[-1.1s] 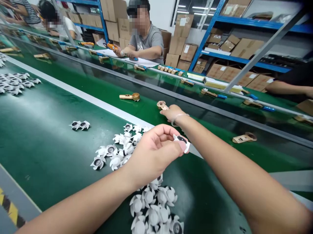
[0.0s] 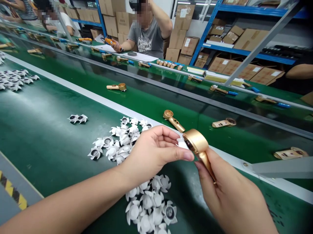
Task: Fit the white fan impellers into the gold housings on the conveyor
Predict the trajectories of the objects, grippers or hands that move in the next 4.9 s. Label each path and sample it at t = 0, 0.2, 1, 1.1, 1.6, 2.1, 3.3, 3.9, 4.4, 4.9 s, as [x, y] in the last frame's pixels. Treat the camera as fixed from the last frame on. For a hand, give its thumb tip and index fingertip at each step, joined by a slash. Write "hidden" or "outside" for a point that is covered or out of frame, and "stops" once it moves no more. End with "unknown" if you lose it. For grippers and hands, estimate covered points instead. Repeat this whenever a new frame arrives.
gold fan housing: [201, 151] [194, 150] [207, 126] stops
gold fan housing: [224, 123] [224, 123] [224, 123] [224, 123] [224, 123] [224, 123] [206, 150] [202, 159] [195, 158] [187, 123]
white fan impeller: hidden hidden [169, 183] [169, 183] [176, 179] [216, 197] [188, 146] [188, 153] [183, 151] hidden
left hand: [196, 156]/[178, 140] [193, 154]/[175, 143] [175, 189]/[165, 177] [173, 185]/[163, 178] [181, 185]/[174, 176] [232, 228]/[217, 189] [198, 161]/[185, 142] [195, 167]/[190, 151] [198, 163]/[176, 151] [179, 229]/[174, 215]
right hand: [201, 165]/[197, 155] [199, 170]/[194, 156] [251, 212]/[246, 210] [253, 225]/[246, 219] [249, 215]/[243, 213] [225, 195]/[221, 199] [202, 159]/[199, 146] [201, 170]/[195, 157] [200, 173]/[193, 151] [191, 125]/[193, 120]

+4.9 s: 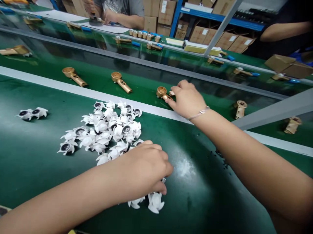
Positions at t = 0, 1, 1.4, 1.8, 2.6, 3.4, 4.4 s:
gold fan housing: [166, 96] [22, 59] stops
gold fan housing: [245, 104] [245, 104] [245, 104] [245, 104] [189, 111] [180, 135] [201, 102]
white fan impeller: hidden [173, 155] [179, 159] [170, 144] [157, 116] [167, 134] hidden
left hand: [165, 192]/[160, 182] [172, 162]/[173, 153] [182, 173]/[177, 161] [176, 152]/[171, 145] [170, 131]/[163, 112] [179, 153]/[171, 116] [155, 142]/[157, 140]
right hand: [171, 100]/[174, 94] [204, 157]/[206, 163] [187, 154]/[185, 159] [184, 148]/[173, 139] [181, 121]/[190, 93] [173, 148]/[173, 124] [219, 173]/[213, 171]

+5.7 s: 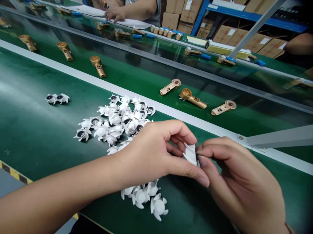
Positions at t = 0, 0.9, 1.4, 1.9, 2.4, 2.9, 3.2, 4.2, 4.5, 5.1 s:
gold fan housing: [170, 86] [154, 76] [212, 146] [205, 145] [197, 156] [186, 145] [189, 148] [216, 141] [216, 146] [228, 109]
white fan impeller: [190, 154] [160, 89] [193, 133] [191, 138] [189, 139] [177, 139] [180, 140] [204, 143] [209, 148] hidden
left hand: [204, 187]/[190, 148] [168, 92]/[164, 80] [195, 141]/[203, 123] [189, 143]/[203, 128] [185, 143]/[202, 131] [185, 150]/[199, 130] [181, 158]/[193, 127] [202, 168]/[179, 113] [207, 156]/[195, 120] [165, 148]/[164, 141]
right hand: [202, 159]/[199, 159] [157, 75]/[159, 69] [208, 155]/[213, 127] [210, 157]/[212, 123] [207, 149]/[203, 123] [198, 157]/[195, 131] [198, 155]/[194, 128] [190, 147]/[200, 123] [198, 147]/[200, 132] [222, 135]/[217, 129]

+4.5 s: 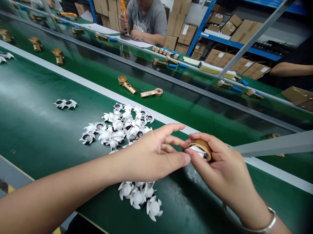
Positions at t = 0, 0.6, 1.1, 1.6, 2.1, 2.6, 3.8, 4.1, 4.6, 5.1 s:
gold fan housing: [201, 149] [151, 94] stops
gold fan housing: [152, 93] [152, 93] [152, 93] [152, 93] [152, 93] [118, 76] [187, 145] [193, 156] [194, 117] [201, 117]
white fan impeller: hidden [162, 148] [176, 146] [195, 165] [180, 127] [162, 101] [178, 141] [186, 156] [193, 126] [197, 110]
left hand: [194, 156]/[187, 129] [162, 153]/[161, 147] [182, 154]/[180, 143] [205, 182]/[201, 159] [189, 136]/[181, 122] [160, 101]/[156, 88] [191, 153]/[187, 134] [201, 160]/[193, 142] [168, 173]/[152, 156] [173, 160]/[166, 150]
right hand: [189, 151]/[191, 139] [211, 143]/[207, 138] [218, 191]/[214, 189] [205, 166]/[202, 170] [188, 124]/[178, 119] [123, 76]/[126, 73] [197, 154]/[192, 135] [196, 166]/[188, 146] [193, 111]/[198, 110] [229, 186]/[222, 183]

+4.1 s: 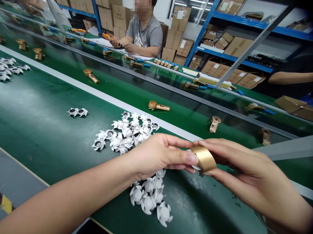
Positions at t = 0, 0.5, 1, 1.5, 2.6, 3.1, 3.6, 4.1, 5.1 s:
gold fan housing: [204, 159] [201, 126] [152, 103] stops
gold fan housing: [215, 124] [215, 124] [215, 124] [215, 124] [215, 124] [201, 133] [203, 145] [202, 146] [193, 140]
white fan impeller: [194, 161] [166, 120] [150, 99] stops
white fan impeller: hidden hidden [171, 160] [182, 160] [187, 142] [186, 137] [191, 144] [189, 144] [182, 139]
left hand: [211, 162]/[200, 148] [177, 178]/[160, 162] [180, 166]/[172, 156] [189, 170]/[185, 158] [199, 154]/[188, 137] [196, 149]/[186, 132] [201, 155]/[190, 141] [194, 157]/[189, 141] [191, 156]/[181, 137]
right hand: [204, 170]/[197, 152] [196, 119]/[200, 118] [235, 192]/[228, 189] [219, 179]/[222, 190] [187, 107]/[188, 105] [193, 139]/[194, 143] [194, 155]/[200, 163] [194, 156]/[199, 165] [192, 143]/[193, 142]

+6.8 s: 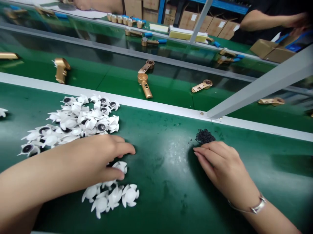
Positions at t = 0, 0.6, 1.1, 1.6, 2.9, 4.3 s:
gold fan housing: [146, 67] [146, 67] [146, 67] [146, 67] [126, 125] [159, 89]
white fan impeller: hidden [125, 162] [139, 134] [127, 123] [123, 120] hidden
left hand: [120, 167]/[132, 153] [122, 162]/[121, 155] [149, 152]/[143, 126] [139, 134]/[133, 116] [123, 132]/[131, 109] [128, 148]/[126, 146]
right hand: [199, 154]/[195, 152] [168, 140]/[168, 148] [152, 132]/[149, 137] [153, 143]/[131, 137] [134, 135]/[125, 106] [198, 148]/[195, 146]

